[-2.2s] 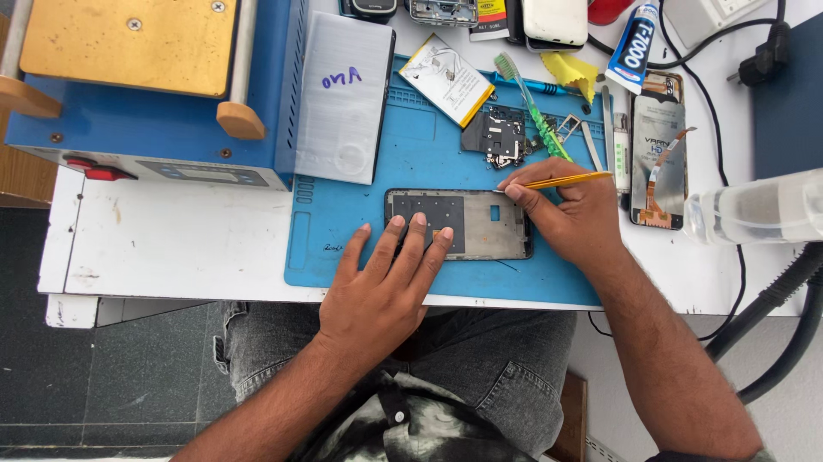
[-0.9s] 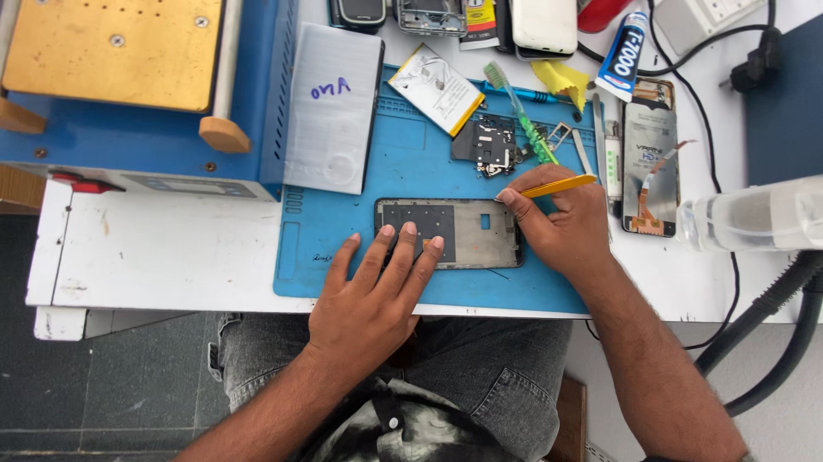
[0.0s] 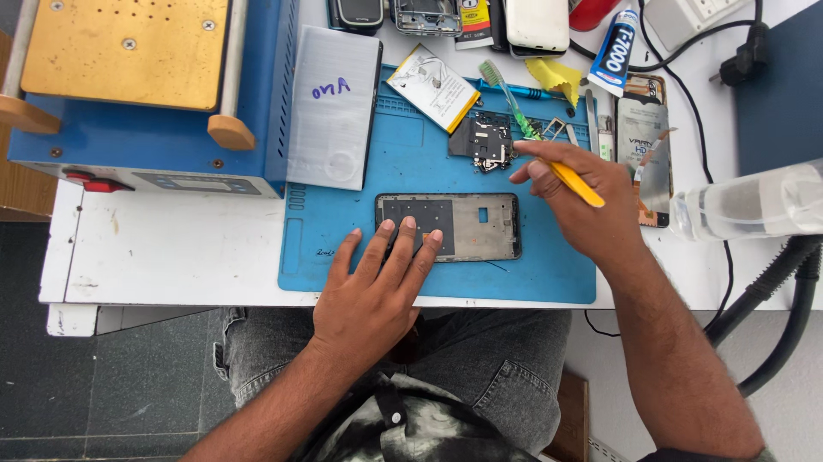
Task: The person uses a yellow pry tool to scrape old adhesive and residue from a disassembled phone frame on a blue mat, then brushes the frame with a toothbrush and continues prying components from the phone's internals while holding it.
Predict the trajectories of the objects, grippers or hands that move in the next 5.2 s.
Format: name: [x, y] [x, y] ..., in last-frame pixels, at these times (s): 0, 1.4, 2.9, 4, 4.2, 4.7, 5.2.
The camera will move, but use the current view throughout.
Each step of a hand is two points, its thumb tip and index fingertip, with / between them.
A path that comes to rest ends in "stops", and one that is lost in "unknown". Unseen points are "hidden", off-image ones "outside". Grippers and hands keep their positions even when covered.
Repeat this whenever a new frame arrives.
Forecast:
yellow tweezers (pry tool): [568, 177] [536, 203] [550, 201] [484, 203] [478, 201] [435, 176] [435, 192]
left hand: [403, 286]/[433, 234] [406, 288]/[434, 233] [407, 287]/[435, 232] [410, 281]/[438, 232] [410, 282]/[438, 233] [415, 276]/[436, 233] [420, 270]/[434, 232]
right hand: [531, 168]/[520, 147] [513, 199]/[514, 189] [514, 203]/[510, 172] [457, 205]/[454, 187] [451, 203]/[447, 190] [409, 189]/[412, 183] [409, 201]/[409, 195]

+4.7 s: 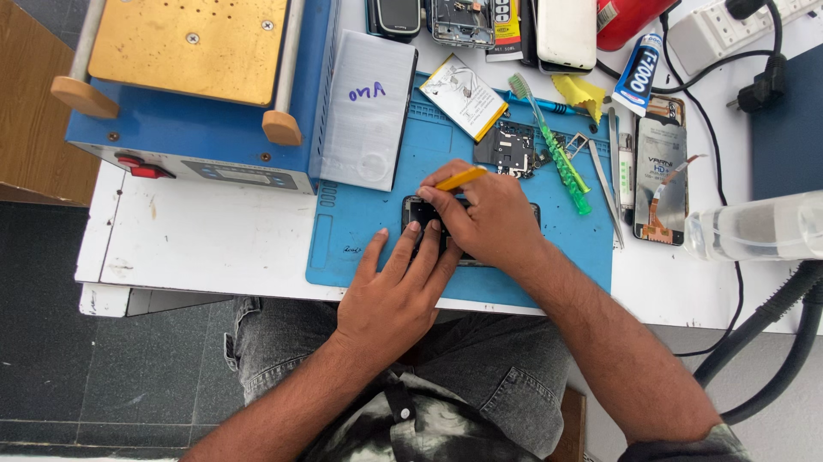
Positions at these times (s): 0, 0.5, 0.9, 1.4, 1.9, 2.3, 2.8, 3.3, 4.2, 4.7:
yellow tweezers (pry tool): [454, 182] [454, 198] [451, 206] [458, 198] [460, 212] [459, 201] [463, 197] [467, 189] [453, 193] [520, 184]
left hand: [428, 279]/[452, 238] [433, 274]/[450, 237] [431, 276]/[448, 238] [431, 277]/[450, 238] [433, 276]/[451, 238] [429, 276]/[450, 238] [431, 276]/[449, 238] [429, 279]/[448, 238] [419, 288]/[446, 237] [418, 296]/[448, 236]
right hand: [428, 194]/[431, 188] [428, 205]/[428, 199] [424, 211]/[426, 203] [422, 206]/[430, 197] [421, 224]/[424, 215] [421, 209]/[422, 206] [435, 195]/[440, 196] [437, 192]/[444, 193] [427, 197]/[429, 195] [478, 196]/[482, 190]

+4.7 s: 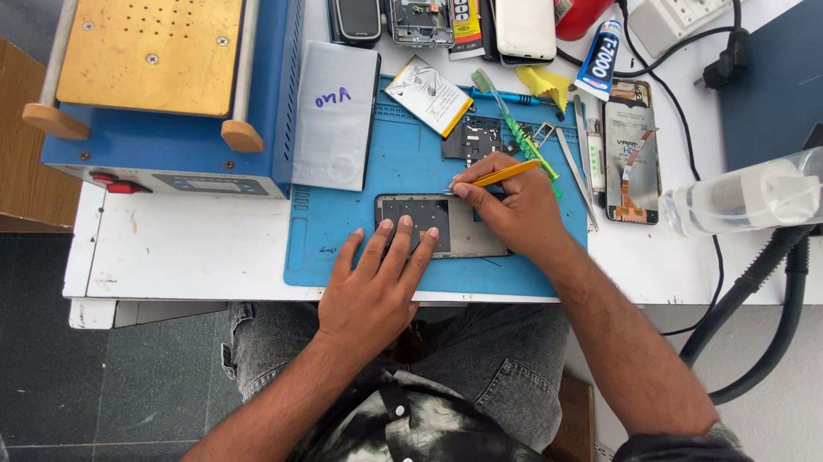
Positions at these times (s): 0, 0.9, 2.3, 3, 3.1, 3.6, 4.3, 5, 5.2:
yellow tweezers (pry tool): [498, 176] [485, 194] [519, 197] [513, 202] [514, 202] [500, 207] [510, 202] [532, 184] [575, 188]
left hand: [408, 293]/[431, 231] [403, 285]/[432, 233] [404, 290]/[432, 233] [403, 287]/[432, 232] [405, 290]/[432, 233] [402, 286]/[432, 234] [402, 285]/[431, 233] [395, 287]/[426, 231] [386, 291]/[419, 236]
right hand: [457, 191]/[462, 185] [449, 201]/[453, 193] [483, 202]/[482, 194] [480, 204]/[480, 197] [481, 204]/[481, 198] [466, 207]/[468, 199] [475, 199]/[478, 198] [494, 184]/[494, 188] [533, 179]/[530, 182]

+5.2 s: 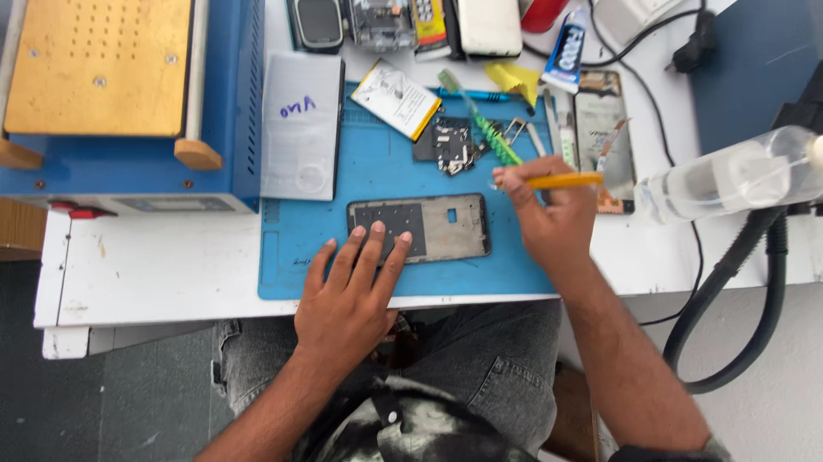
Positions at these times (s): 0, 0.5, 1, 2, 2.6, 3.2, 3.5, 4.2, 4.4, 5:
grey and black phone frame: [419, 230] [410, 229] [409, 230] [416, 230] [550, 199] [549, 225] [566, 250] [571, 290] [602, 307] [628, 299]
yellow tweezers (pry tool): [553, 181] [536, 200] [527, 204] [477, 219] [631, 250] [640, 269] [671, 300] [711, 346] [751, 372] [761, 358]
left hand: [374, 296]/[402, 239] [387, 303]/[398, 234] [401, 303]/[429, 229] [358, 373]/[361, 332] [309, 344]/[272, 305] [335, 361]/[323, 361] [403, 312]/[328, 241] [491, 272]/[436, 184] [517, 299]/[475, 201] [482, 296]/[522, 240]
right hand: [510, 175]/[509, 178] [489, 197]/[489, 195] [485, 200]/[488, 200] [441, 242]/[438, 192] [572, 226]/[591, 220] [573, 248]/[595, 241] [596, 267]/[618, 268] [616, 324]/[636, 322] [654, 338]/[677, 342] [673, 329]/[698, 333]

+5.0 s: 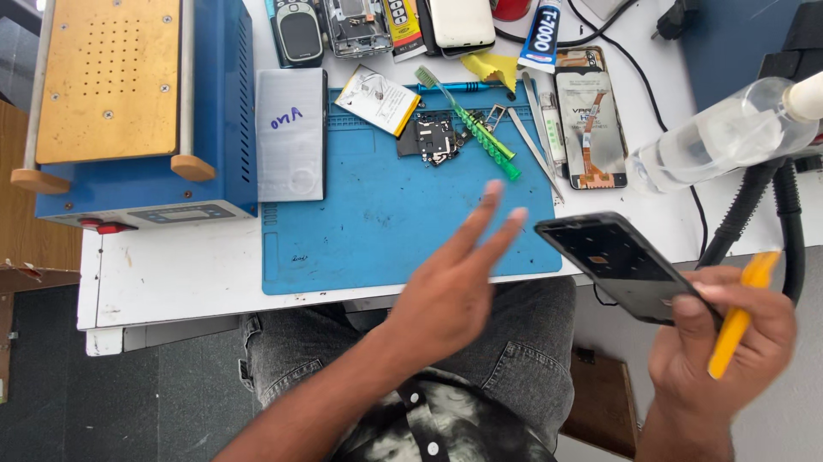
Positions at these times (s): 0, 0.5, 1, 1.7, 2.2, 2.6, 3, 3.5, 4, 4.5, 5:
grey and black phone frame: [630, 272] [489, 252] [459, 241] [381, 119] [409, 139] [420, 143] [421, 141] [428, 148] [414, 134] [389, 115] [378, 108]
yellow tweezers (pry tool): [742, 314] [565, 229] [517, 218] [461, 207] [439, 198] stops
green toothbrush: [468, 122] [468, 122] [468, 122] [468, 122] [476, 121] [427, 118] [447, 115] [463, 105] [456, 165] [507, 188] [479, 193]
left hand: [479, 279]/[511, 221] [330, 374]/[295, 334] [370, 357]/[362, 292] [298, 68]/[396, 57] [355, 72]/[441, 86] [367, 86]/[438, 93] [367, 89]/[441, 93] [372, 88]/[439, 75] [355, 74]/[437, 76] [320, 72]/[398, 51] [303, 68]/[387, 44]
right hand: [677, 299]/[704, 302] [528, 242]/[539, 227] [502, 223]/[513, 209] [477, 219]/[467, 191] [480, 133]/[489, 120] [459, 153]/[453, 115] [476, 147]/[468, 117] [498, 143]/[477, 106] [501, 209]/[462, 182] [524, 232]/[513, 213] [500, 240]/[488, 208]

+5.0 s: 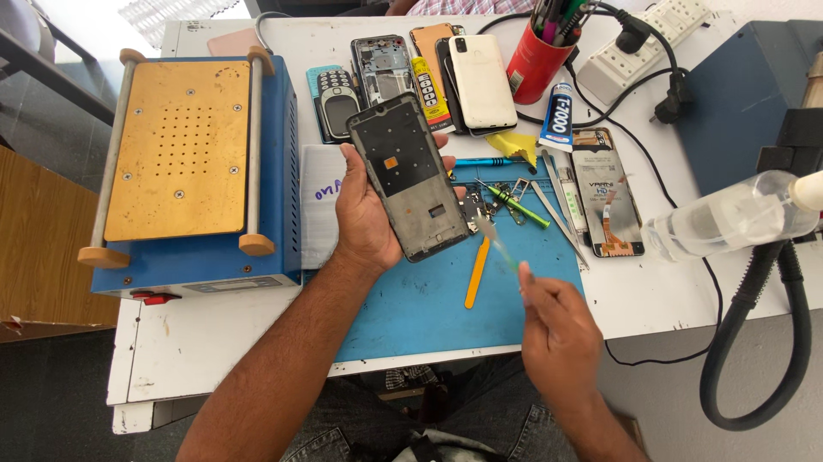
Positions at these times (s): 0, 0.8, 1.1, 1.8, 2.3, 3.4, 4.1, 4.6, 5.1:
grey and black phone frame: [408, 177] [452, 211] [466, 228] [469, 234] [468, 227] [440, 204] [461, 231] [484, 233] [480, 235]
green toothbrush: [511, 261] [519, 264] [536, 241] [544, 194] [583, 192] [582, 219] [563, 230] stops
left hand: [342, 143]/[417, 122] [404, 153]/[480, 158] [427, 167]/[497, 176] [432, 172]/[501, 187] [431, 168]/[502, 182] [386, 154]/[463, 150] [409, 169]/[485, 166] [488, 238]/[448, 141] [493, 244]/[449, 142]
right hand: [521, 300]/[510, 270] [556, 285]/[518, 259] [567, 279]/[534, 252] [565, 224]/[539, 196] [600, 223]/[585, 195] [596, 262]/[589, 222] [525, 290]/[528, 265] [514, 309]/[523, 283] [516, 304]/[524, 288]

